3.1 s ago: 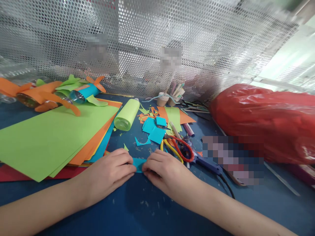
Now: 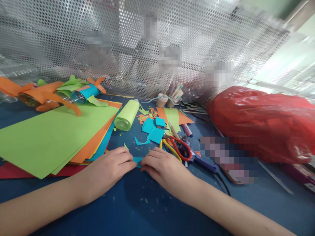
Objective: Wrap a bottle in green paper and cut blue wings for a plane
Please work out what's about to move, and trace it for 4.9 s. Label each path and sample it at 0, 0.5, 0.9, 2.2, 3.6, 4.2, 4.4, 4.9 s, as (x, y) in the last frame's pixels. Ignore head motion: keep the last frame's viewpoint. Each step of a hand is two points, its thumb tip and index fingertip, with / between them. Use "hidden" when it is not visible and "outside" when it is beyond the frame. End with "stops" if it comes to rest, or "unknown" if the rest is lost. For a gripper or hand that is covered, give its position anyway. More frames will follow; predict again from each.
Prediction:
left hand: (130, 167)/(138, 171) (132, 165)/(137, 168) (133, 166)/(138, 169) (131, 167)/(138, 168) (131, 165)/(137, 165) (131, 165)/(139, 165) (132, 165)/(138, 164) (137, 160)/(136, 165)
right hand: (144, 166)/(142, 170) (144, 167)/(142, 170) (145, 165)/(143, 169) (145, 165)/(142, 169) (144, 162)/(141, 165) (145, 161)/(141, 163) (144, 163)/(141, 163) (144, 163)/(141, 161)

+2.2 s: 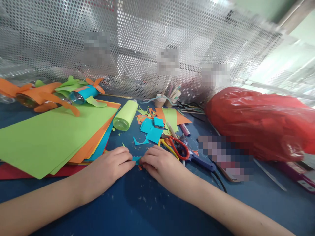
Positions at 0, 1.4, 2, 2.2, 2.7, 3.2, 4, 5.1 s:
small blue paper strip rolled into a tube: (137, 160) (136, 159) (136, 159) (137, 159) (138, 159) (138, 159) (141, 153) (152, 136)
left hand: (129, 166)/(136, 167) (130, 164)/(136, 164) (130, 164)/(137, 164) (131, 164)/(137, 163) (136, 160)/(134, 165) (134, 158)/(133, 161) (137, 151)/(140, 152) (148, 133)/(146, 131)
right hand: (143, 164)/(140, 168) (143, 161)/(139, 164) (143, 161)/(140, 162) (142, 162)/(140, 163) (143, 162)/(140, 160) (143, 162)/(138, 158) (148, 155)/(145, 156) (153, 141)/(155, 143)

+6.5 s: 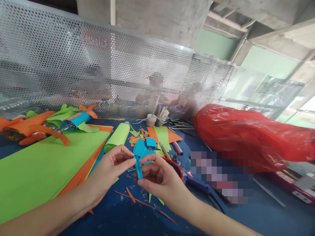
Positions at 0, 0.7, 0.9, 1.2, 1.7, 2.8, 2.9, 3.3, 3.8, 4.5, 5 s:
small blue paper strip rolled into a tube: (138, 167) (139, 164) (139, 165) (141, 163) (142, 162) (140, 164) (140, 163) (142, 161) (142, 161) (141, 162) (139, 163)
left hand: (138, 159)/(132, 159) (135, 161)/(132, 159) (137, 163)/(134, 156) (137, 159)/(138, 157) (139, 162)/(140, 159) (138, 158)/(138, 162) (138, 158)/(139, 161) (139, 161)/(141, 157) (138, 159)/(137, 156) (138, 160)/(138, 157) (140, 162)/(138, 160)
right hand: (135, 185)/(141, 165) (140, 172)/(140, 169) (141, 173)/(141, 169) (143, 171)/(143, 166) (144, 165)/(145, 162) (143, 166)/(144, 164) (143, 166)/(145, 163) (146, 163)/(147, 162) (145, 162)/(146, 163) (145, 164)/(146, 165) (141, 169)/(144, 169)

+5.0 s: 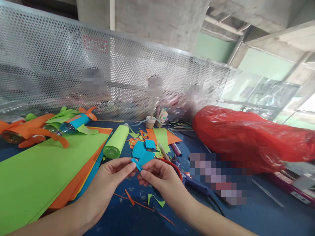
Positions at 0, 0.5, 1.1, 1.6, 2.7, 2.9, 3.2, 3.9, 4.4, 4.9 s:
small blue paper strip rolled into a tube: (137, 165) (132, 166) (131, 165) (132, 166) (132, 171) stops
dark blue hot glue gun: (188, 180) (188, 180) (184, 162) (180, 146) (159, 171) stops
left hand: (138, 164)/(137, 161) (134, 164)/(130, 162) (132, 162)/(131, 161) (133, 164)/(131, 163) (136, 168)/(135, 168) stops
right hand: (139, 171)/(143, 170) (164, 156)/(164, 161) unknown

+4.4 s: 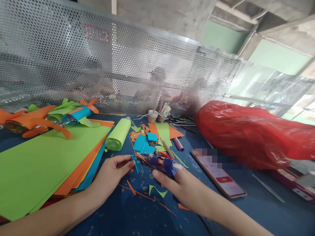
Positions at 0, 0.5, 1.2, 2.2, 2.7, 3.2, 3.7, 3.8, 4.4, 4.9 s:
small blue paper strip rolled into a tube: (135, 163) (135, 163) (134, 161) (133, 159) (133, 158) (133, 158) (136, 159) (136, 160) (141, 167) (141, 168)
dark blue hot glue gun: (164, 165) (163, 166) (164, 169) (165, 169) (170, 166) (180, 157) (184, 166) stops
left hand: (136, 161)/(137, 159) (137, 161)/(138, 158) (135, 159)/(136, 156) (133, 157)/(133, 154) (133, 156)/(131, 153) (132, 156)/(132, 153) (136, 157)/(134, 155) (136, 158)/(135, 155) (142, 167)/(140, 164) (142, 167)/(141, 163)
right hand: (151, 170)/(144, 159) (151, 171)/(143, 159) (151, 174)/(143, 163) (152, 175)/(144, 167) (159, 170)/(152, 170) (181, 165)/(181, 156) (175, 157)/(180, 157) (163, 159)/(167, 160) (144, 177)/(146, 176) (148, 174)/(148, 176)

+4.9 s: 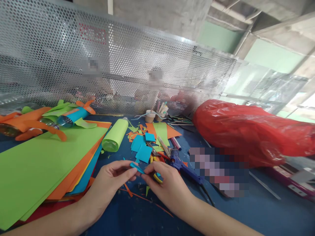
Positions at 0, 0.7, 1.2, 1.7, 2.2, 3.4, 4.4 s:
small blue paper strip rolled into a tube: (137, 168) (139, 171) (138, 172) (141, 175) (138, 176) (139, 168) (140, 172)
left hand: (138, 168)/(137, 164) (139, 170)/(136, 167) (139, 173)/(138, 170) (137, 177)/(137, 178) (137, 177)/(139, 176) (135, 169)/(135, 166) (135, 174)/(137, 173)
right hand: (144, 175)/(145, 177) (142, 176)/(143, 173) (145, 174)/(144, 177) (144, 176)/(141, 176) (145, 177)/(144, 183) (149, 168)/(148, 171) (146, 172)/(146, 172)

